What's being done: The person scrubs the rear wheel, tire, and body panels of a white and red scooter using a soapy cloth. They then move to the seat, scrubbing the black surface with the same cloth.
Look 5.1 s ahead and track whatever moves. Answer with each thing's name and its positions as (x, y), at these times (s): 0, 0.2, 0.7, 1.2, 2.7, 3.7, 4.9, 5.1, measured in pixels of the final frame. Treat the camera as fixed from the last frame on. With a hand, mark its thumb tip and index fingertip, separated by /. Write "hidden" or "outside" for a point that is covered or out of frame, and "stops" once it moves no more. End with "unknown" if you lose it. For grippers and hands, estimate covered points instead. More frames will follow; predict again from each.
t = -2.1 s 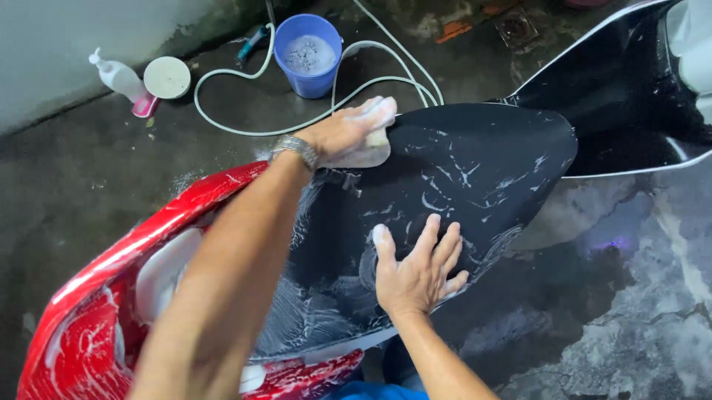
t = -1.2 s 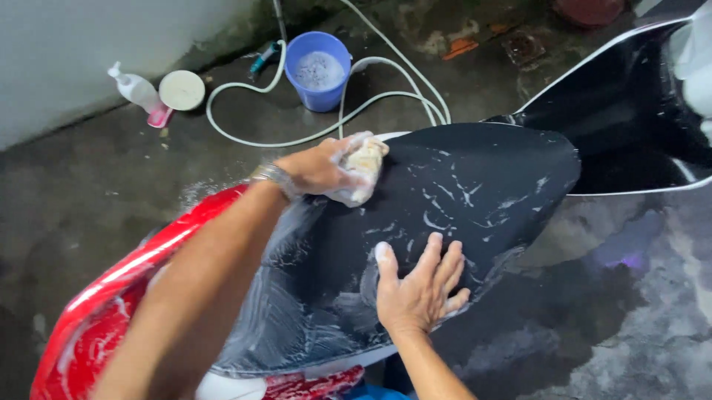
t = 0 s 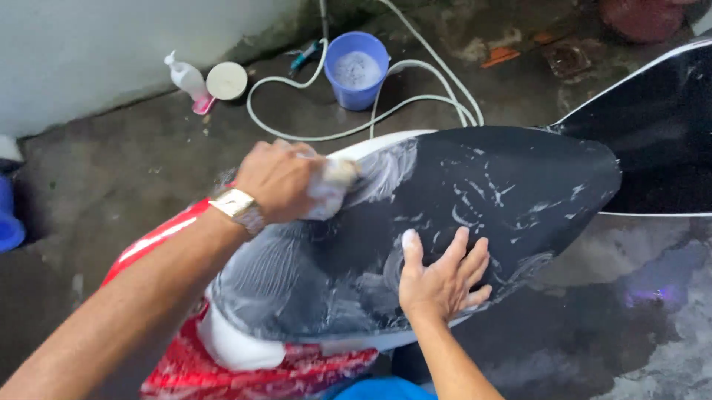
soapy beige cloth: (332, 184) (343, 206) (211, 205) (211, 360) (463, 144) (473, 125) (561, 134) (572, 142)
left hand: (325, 202)/(319, 174) (332, 240)/(343, 201) (210, 223)/(199, 192) (256, 376)/(233, 333) (437, 197)/(408, 160) (472, 190)/(420, 158) (472, 185)/(426, 152) (473, 184)/(427, 151)
right hand: (411, 237)/(463, 232) (409, 234)/(459, 231) (411, 236)/(463, 232) (412, 236)/(463, 230) (444, 188)/(446, 133) (464, 102)/(467, 114) (563, 128)/(563, 101) (572, 137)/(566, 122)

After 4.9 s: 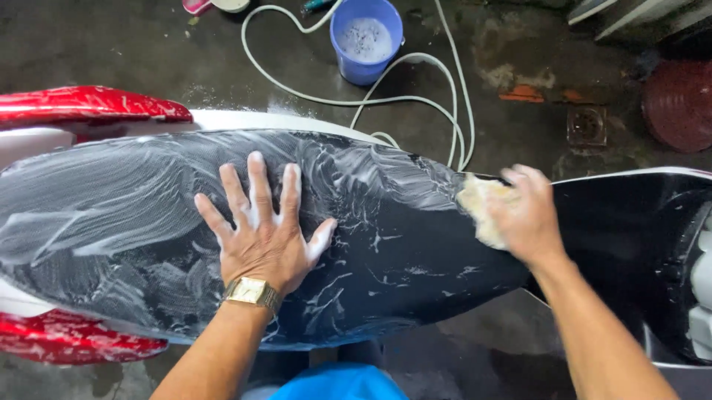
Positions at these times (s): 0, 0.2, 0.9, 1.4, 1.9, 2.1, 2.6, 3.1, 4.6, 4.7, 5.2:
soapy beige cloth: (487, 208) (495, 221) (534, 235) (441, 313) (481, 253) (484, 218) (524, 218) (504, 215) (498, 194) (503, 220) (510, 214)
left hand: (336, 225)/(293, 165) (337, 224)/(294, 164) (334, 227)/(291, 165) (328, 229)/(303, 173) (442, 313)/(395, 237) (495, 287)/(394, 225) (505, 255)/(392, 221) (503, 258)/(390, 223) (504, 261)/(390, 223) (504, 261)/(388, 223) (506, 271)/(389, 224)
right hand: (492, 202)/(506, 174) (497, 216)/(502, 197) (547, 238)/(560, 232) (438, 322)/(453, 324) (476, 264)/(497, 229) (483, 216)/(493, 197) (529, 201)/(521, 196) (508, 211)/(503, 192) (505, 190)/(508, 186) (510, 219)/(514, 208) (520, 210)/(531, 206)

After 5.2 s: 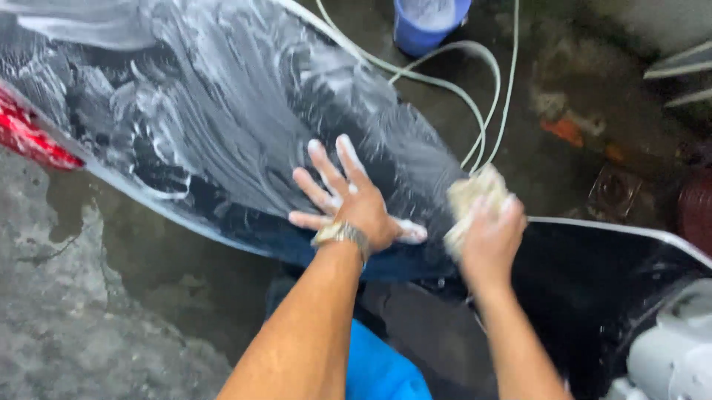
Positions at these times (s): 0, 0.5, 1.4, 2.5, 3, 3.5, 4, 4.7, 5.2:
soapy beige cloth: (474, 206) (490, 244) (324, 95) (176, 150) (183, 114) (75, 86) outside (350, 60) (203, 20)
left hand: (431, 237)/(335, 142) (430, 238)/(333, 144) (393, 228)/(334, 150) (183, 130)/(140, 107) (263, 147)/(211, 79) (111, 101)/(62, 47) outside (387, 79)/(385, 84) (246, 46)/(233, 1)
right hand: (484, 203)/(498, 206) (498, 222)/(490, 227) (335, 111)/(343, 76) (312, 128)/(359, 97) (312, 124)/(362, 97) (313, 124)/(362, 99) (311, 122)/(359, 97) (328, 142)/(381, 119) (306, 124)/(371, 109)

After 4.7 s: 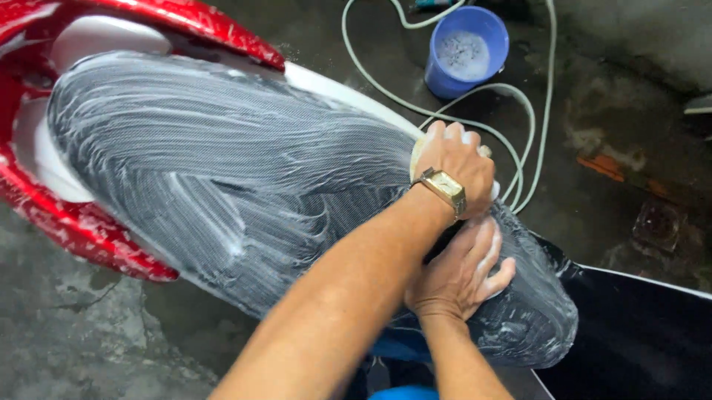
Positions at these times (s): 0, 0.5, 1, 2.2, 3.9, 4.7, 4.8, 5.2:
soapy beige cloth: (443, 156) (330, 153) (120, 120) (278, 334) (260, 304) (229, 277) (228, 292) (198, 295)
left hand: (488, 180)/(478, 177) (370, 175)/(362, 136) (160, 124)/(85, 88) (309, 300)/(243, 335) (239, 325)/(240, 306) (240, 265)/(182, 299) (247, 265)/(203, 278) (207, 272)/(189, 295)
right hand: (425, 240)/(482, 219) (411, 232)/(478, 215) (416, 230)/(480, 216) (416, 227)/(477, 215) (416, 228)/(482, 215) (413, 229)/(477, 217) (412, 229)/(476, 216) (253, 214)/(291, 171)

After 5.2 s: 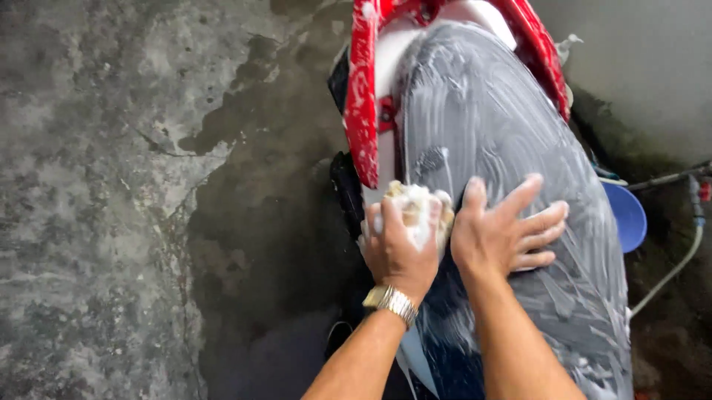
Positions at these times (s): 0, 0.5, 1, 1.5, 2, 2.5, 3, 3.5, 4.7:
soapy beige cloth: (412, 213) (355, 97) (352, 83) outside outside (360, 17) (494, 33) (446, 84) (441, 270)
left hand: (439, 204)/(403, 208) (363, 77)/(343, 76) (369, 67)/(338, 54) outside outside outside (530, 62)/(521, 28) (476, 90)/(458, 38) (453, 260)/(406, 256)
right hand: (479, 193)/(539, 188) (478, 161)/(542, 170) (482, 154)/(543, 167) (487, 149)/(548, 162) (490, 151)/(548, 164) (483, 156)/(546, 165) (481, 158)/(544, 166) (492, 163)/(547, 170) (518, 262)/(613, 228)

